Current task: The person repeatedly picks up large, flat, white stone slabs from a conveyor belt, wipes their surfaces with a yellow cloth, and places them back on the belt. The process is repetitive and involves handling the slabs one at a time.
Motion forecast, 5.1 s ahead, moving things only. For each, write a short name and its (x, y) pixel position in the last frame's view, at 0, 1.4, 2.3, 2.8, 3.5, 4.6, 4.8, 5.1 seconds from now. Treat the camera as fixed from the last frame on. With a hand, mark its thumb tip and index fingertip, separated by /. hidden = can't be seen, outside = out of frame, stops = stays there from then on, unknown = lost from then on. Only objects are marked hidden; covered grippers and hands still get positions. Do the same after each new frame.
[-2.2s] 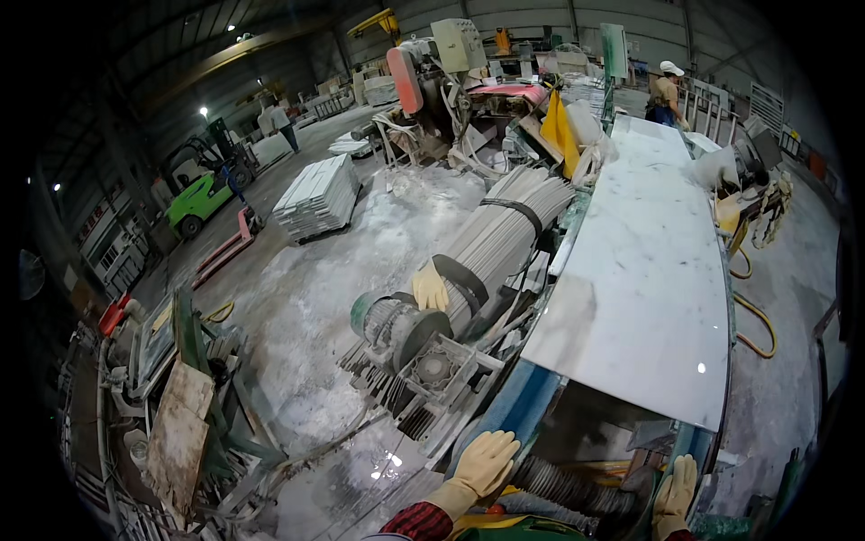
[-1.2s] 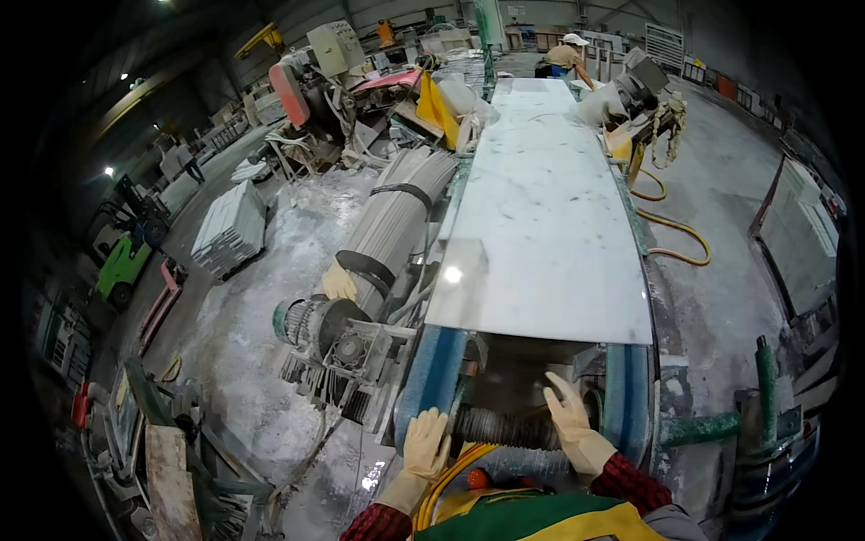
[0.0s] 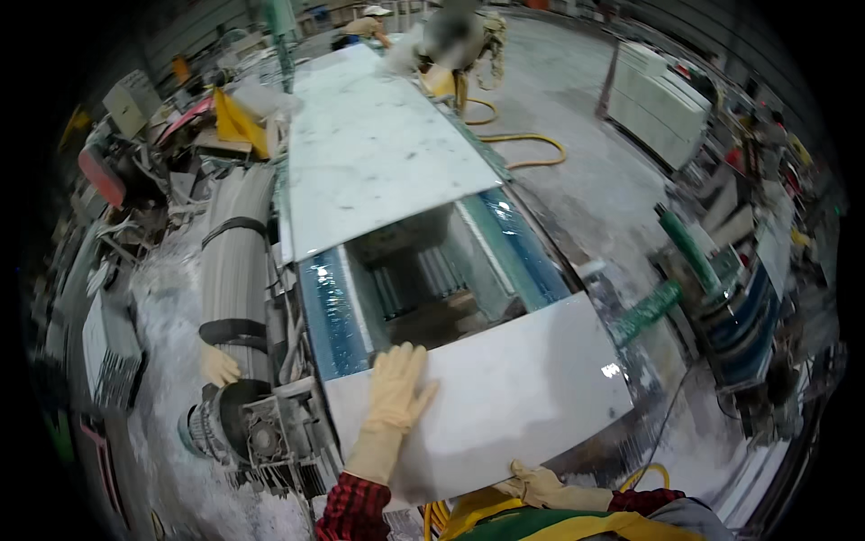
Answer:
white marble slab with grey patch: (480, 399) (711, 322) (750, 315) (753, 307) (759, 301) (763, 290) (764, 282) (761, 294)
left hand: (435, 382)/(422, 351) (671, 316)/(663, 327) (712, 308)/(702, 315) (715, 309)/(705, 319) (702, 312)/(690, 321) (718, 325)/(709, 325) (723, 310)/(713, 315) (699, 250)/(683, 238)
right hand: (504, 459)/(483, 459) (736, 353)/(732, 349) (737, 375)/(724, 380) (714, 400)/(721, 381) (744, 362)/(731, 368) (746, 344)/(739, 351) (745, 335)/(736, 343) (737, 328)/(725, 336)

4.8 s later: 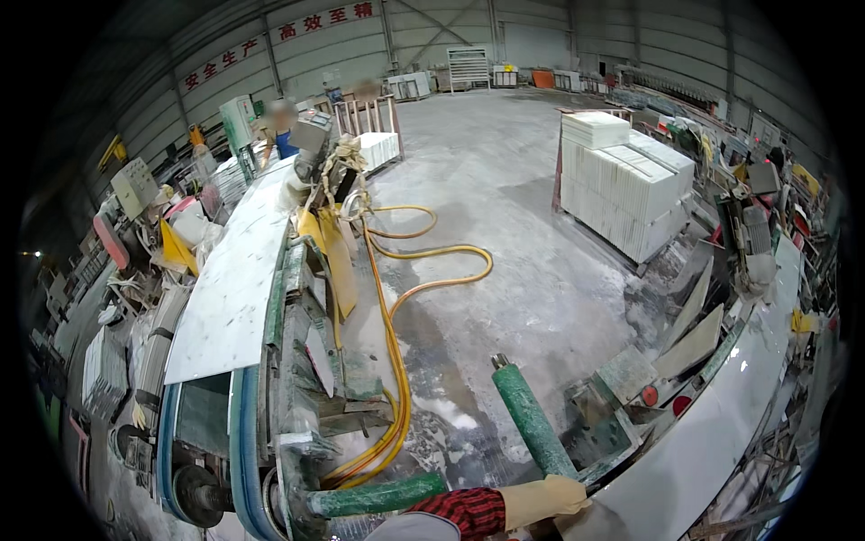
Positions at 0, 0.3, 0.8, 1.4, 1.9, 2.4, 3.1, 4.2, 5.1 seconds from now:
white marble slab with grey patch: (676, 471) (646, 508) stops
left hand: (583, 505)/(567, 507) (455, 452)/(451, 427) (165, 490)/(163, 473) (151, 501)/(153, 486) (224, 514)/(230, 501) (186, 479)/(179, 465) (190, 457)/(183, 441) stops
right hand: outside (586, 540)/(577, 538) (470, 535)/(462, 537) (287, 533)/(292, 534) (244, 481)/(251, 483) (236, 446)/(241, 442) (259, 446)/(258, 431) (271, 426)/(274, 407) (275, 425)/(276, 408)

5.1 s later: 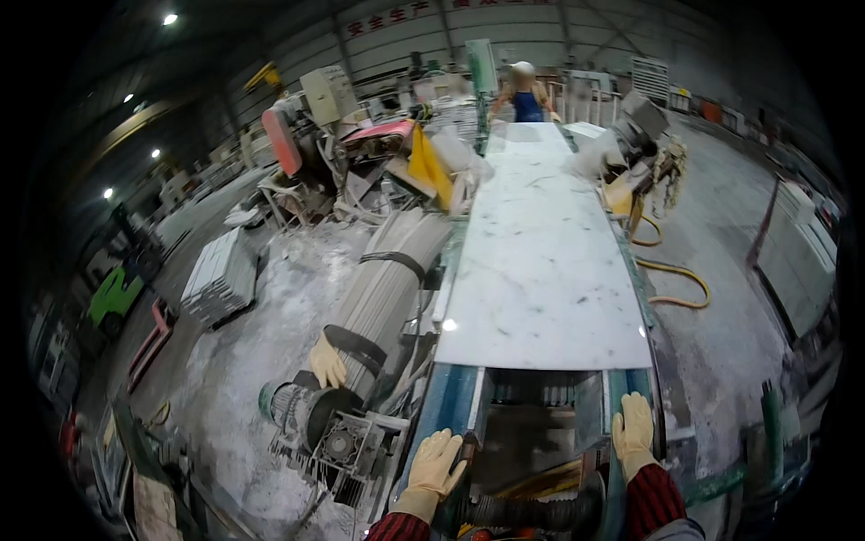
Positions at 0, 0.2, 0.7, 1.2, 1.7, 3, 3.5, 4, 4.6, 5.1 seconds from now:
left hand: (464, 462)/(459, 439) (466, 462)/(460, 437) (464, 465)/(458, 442) (460, 405)/(484, 383) (482, 399)/(501, 386) (499, 413)/(517, 399) (482, 414)/(498, 402) (487, 407)/(502, 400) (483, 425)/(505, 422) (464, 456)/(461, 437)
right hand: (620, 419)/(627, 399) (622, 418)/(629, 398) (622, 422)/(629, 401) (632, 411)/(613, 409) (585, 453)/(560, 448) (574, 485)/(556, 485) (567, 490)/(551, 488) (562, 479)/(544, 480) (589, 466)/(576, 451) (550, 492)/(547, 465)

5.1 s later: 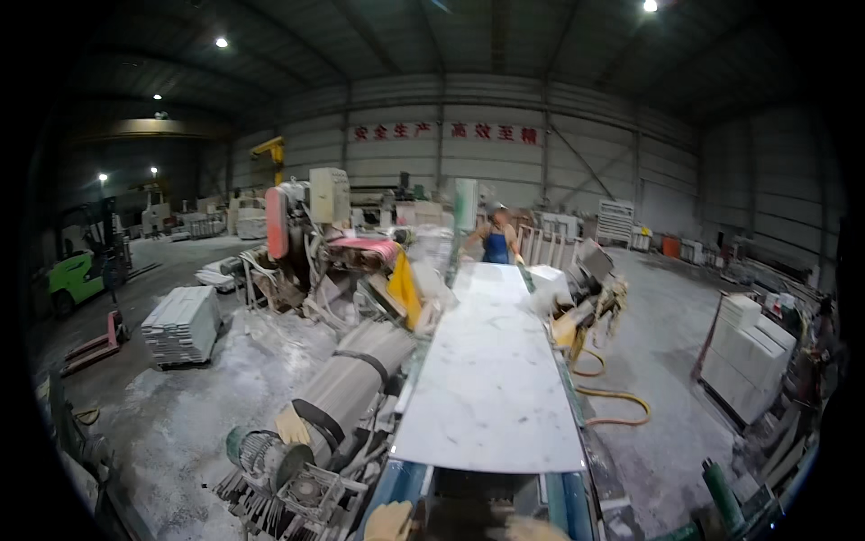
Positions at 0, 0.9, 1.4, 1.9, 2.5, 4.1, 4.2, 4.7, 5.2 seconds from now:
left hand: (414, 521)/(412, 506) (408, 537)/(407, 522) (404, 537)/(406, 523) (419, 505)/(416, 483) (423, 506)/(417, 484) unknown
right hand: outside/(494, 522) (487, 539)/(481, 528) (553, 524)/(557, 511) (551, 487)/(556, 471) (565, 490)/(568, 476) (564, 495)/(568, 479) (564, 495)/(568, 479) (557, 497)/(561, 481) (555, 494)/(558, 479)

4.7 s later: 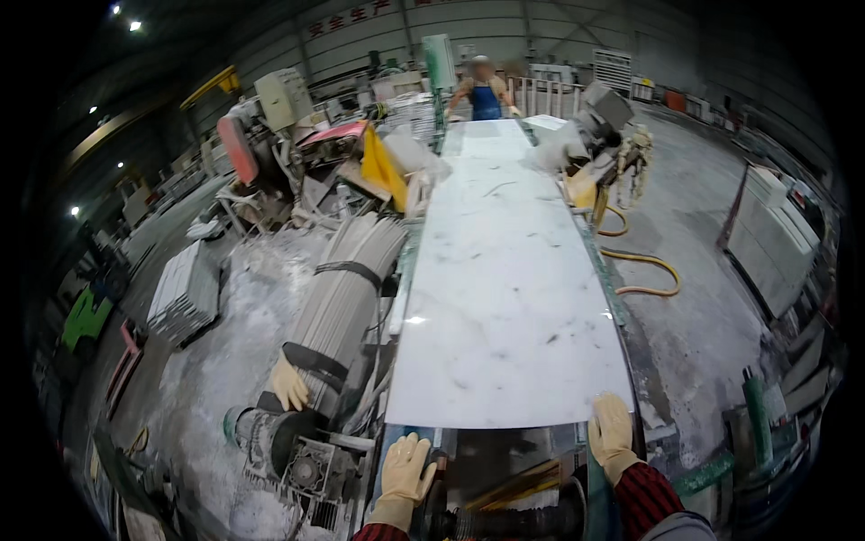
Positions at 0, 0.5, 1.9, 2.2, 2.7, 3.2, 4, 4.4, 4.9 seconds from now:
left hand: (434, 465)/(426, 442) (433, 467)/(424, 444) (435, 470)/(426, 446) (433, 474)/(424, 452) (434, 482)/(425, 458) (432, 477)/(423, 454) (431, 527)/(425, 510) outside outside
right hand: (594, 423)/(598, 402) (591, 420)/(594, 400) (657, 176)/(644, 132) (639, 107)/(626, 88) (598, 169)/(588, 141) (582, 445)/(582, 420) (527, 495)/(522, 493) outside outside

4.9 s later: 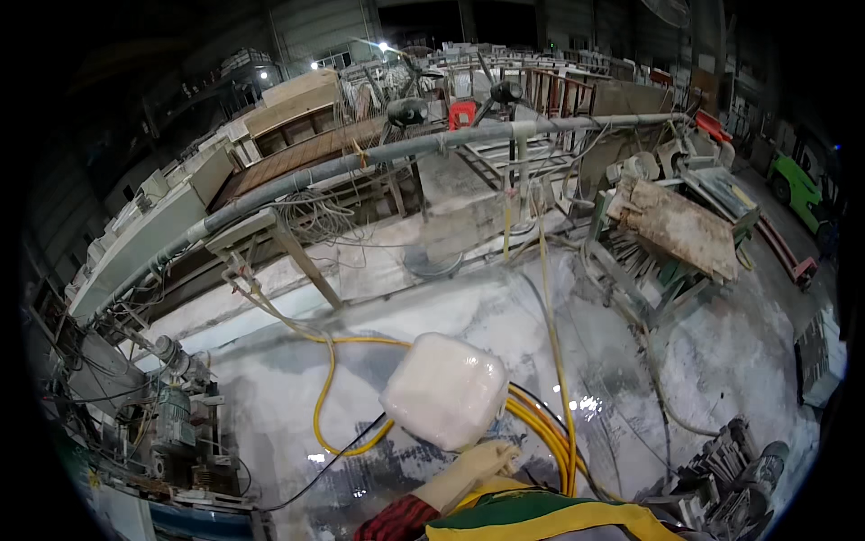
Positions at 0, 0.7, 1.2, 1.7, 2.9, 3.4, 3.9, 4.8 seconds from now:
left hand: (519, 451)/(515, 465) (535, 403)/(546, 412) (593, 271)/(605, 263) (681, 381)/(685, 389) outside unknown
right hand: (591, 475)/(588, 483) (589, 497)/(586, 502) (572, 510)/(570, 513) (561, 521)/(561, 521) outside outside outside outside

